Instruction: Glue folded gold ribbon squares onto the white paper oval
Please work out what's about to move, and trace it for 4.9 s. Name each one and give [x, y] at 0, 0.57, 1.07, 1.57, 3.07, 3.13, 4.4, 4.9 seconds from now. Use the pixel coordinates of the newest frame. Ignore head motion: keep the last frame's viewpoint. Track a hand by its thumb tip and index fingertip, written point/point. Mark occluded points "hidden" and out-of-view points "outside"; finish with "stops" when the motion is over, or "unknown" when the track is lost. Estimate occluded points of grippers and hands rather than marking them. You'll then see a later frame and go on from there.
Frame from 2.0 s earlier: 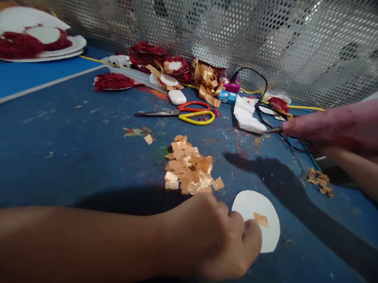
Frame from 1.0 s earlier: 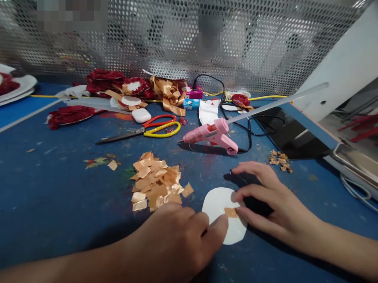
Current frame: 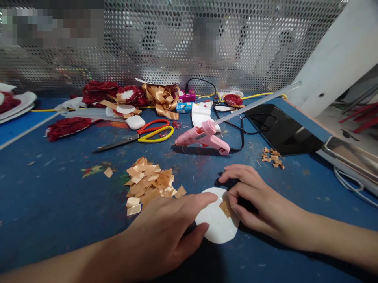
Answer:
gold ribbon square: [226, 208] hidden hidden hidden [225, 208] [223, 209] [216, 215] [221, 208]
left hand: [199, 224]/[216, 203] [210, 214]/[213, 194] [208, 203]/[230, 212] [211, 207]/[222, 204] [187, 178]/[220, 192] [187, 177]/[220, 192] [199, 248]/[212, 242] [205, 246]/[210, 250]
right hand: [235, 205]/[236, 212] [239, 218]/[240, 224] [241, 222]/[243, 234] [244, 214]/[243, 227] [246, 214]/[244, 217] [248, 210]/[245, 215] [234, 228]/[214, 226] [227, 205]/[224, 208]

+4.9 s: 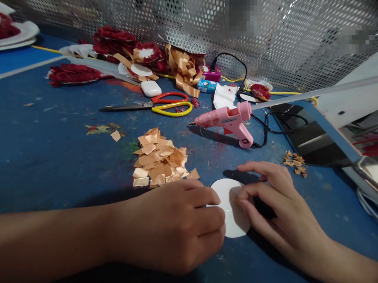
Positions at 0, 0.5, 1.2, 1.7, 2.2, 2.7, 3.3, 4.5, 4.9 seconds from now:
gold ribbon square: [240, 200] [242, 196] [260, 178] [252, 182] [253, 169] [249, 172] [253, 176] [253, 181] [253, 184]
left hand: [220, 236]/[219, 240] [222, 231]/[226, 233] [222, 214]/[232, 219] [243, 178]/[246, 178] [242, 167]/[245, 170] [240, 169]/[243, 173] [242, 173]/[247, 178] [242, 178]/[245, 185] [242, 180]/[247, 186]
right hand: [245, 199]/[240, 201] [250, 192]/[249, 199] [268, 174]/[264, 180] [261, 179]/[256, 181] [264, 167]/[259, 172] [255, 186]/[245, 188] [263, 183]/[257, 190] [258, 187]/[254, 198] [256, 191]/[253, 200]

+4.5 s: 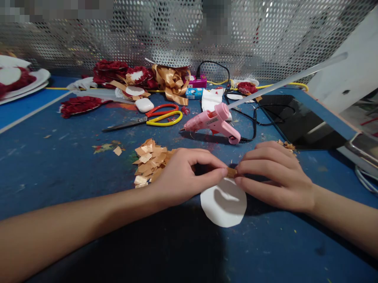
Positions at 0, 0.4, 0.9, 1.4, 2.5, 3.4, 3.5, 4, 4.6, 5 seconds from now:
gold ribbon square: [232, 172] [232, 175] [231, 174] [231, 171] [232, 176] [227, 184] [227, 185] [233, 181] [225, 169] [226, 172]
left hand: [225, 172]/[229, 177] [226, 174]/[231, 179] [225, 173]/[231, 176] [224, 171]/[230, 175] [223, 175]/[225, 178] [220, 181]/[222, 186] [220, 181]/[222, 187] [226, 183]/[229, 185] [220, 165]/[219, 172] [225, 170]/[222, 176]
right hand: [238, 177]/[236, 187] [237, 182]/[235, 189] [239, 181]/[236, 185] [241, 177]/[237, 183] [240, 179]/[244, 179] [243, 194]/[238, 203] [245, 199]/[237, 207] [240, 181]/[246, 188] [231, 201]/[225, 199] [235, 203]/[234, 205]

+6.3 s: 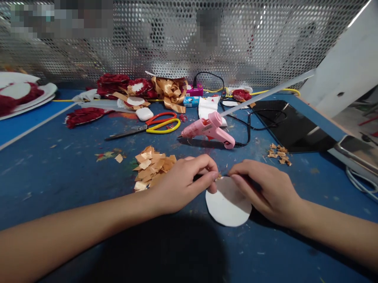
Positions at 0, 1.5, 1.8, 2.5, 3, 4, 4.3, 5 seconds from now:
gold ribbon square: [219, 178] [222, 201] stops
left hand: [220, 173]/[216, 181] [220, 197]/[218, 204] [219, 197]/[217, 204] [220, 197]/[218, 204] [221, 196]/[218, 204] [224, 198]/[223, 198] stops
right hand: [235, 180]/[227, 180] [237, 193]/[232, 194] [235, 195]/[230, 196] [238, 199]/[233, 201] [240, 200]/[230, 199] [236, 191]/[238, 199] [236, 191]/[239, 200] [234, 189]/[230, 191]

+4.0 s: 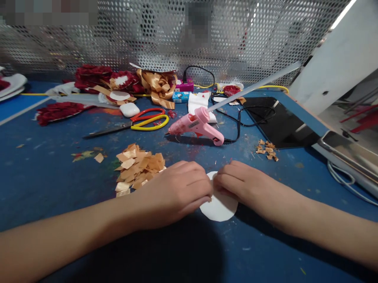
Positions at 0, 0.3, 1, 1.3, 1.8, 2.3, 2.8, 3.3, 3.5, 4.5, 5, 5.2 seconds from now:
left hand: [210, 198]/[210, 198] [209, 199]/[209, 198] [208, 198]/[208, 200] [209, 198]/[209, 198] [209, 197]/[208, 198] [207, 198]/[208, 200] [207, 200]/[214, 204] [203, 201]/[215, 204] [205, 201]/[216, 204] [205, 197]/[208, 209] stops
right hand: [223, 190]/[225, 198] [223, 190]/[226, 199] [220, 188]/[217, 190] [222, 188]/[221, 189] [224, 184]/[221, 192] [221, 186]/[220, 190] [224, 187]/[215, 187] [228, 188]/[220, 191] [228, 181]/[217, 188] [223, 196]/[222, 194] [225, 194]/[215, 191] [224, 198]/[214, 192]

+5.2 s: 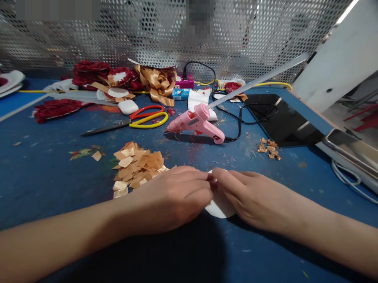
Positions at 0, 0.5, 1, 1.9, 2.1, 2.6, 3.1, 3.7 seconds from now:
left hand: [208, 199]/[206, 209] [207, 200]/[211, 202] [207, 200]/[208, 207] [203, 201]/[214, 202] [204, 201]/[215, 201] [203, 199]/[214, 203] [204, 198]/[214, 203] [205, 202]/[217, 199]
right hand: [224, 198]/[214, 192] [226, 186]/[218, 183] [230, 190]/[217, 189] [236, 185]/[237, 192] [239, 190]/[241, 198] [236, 203]/[238, 209] [258, 222]/[229, 223] [269, 138]/[284, 147]

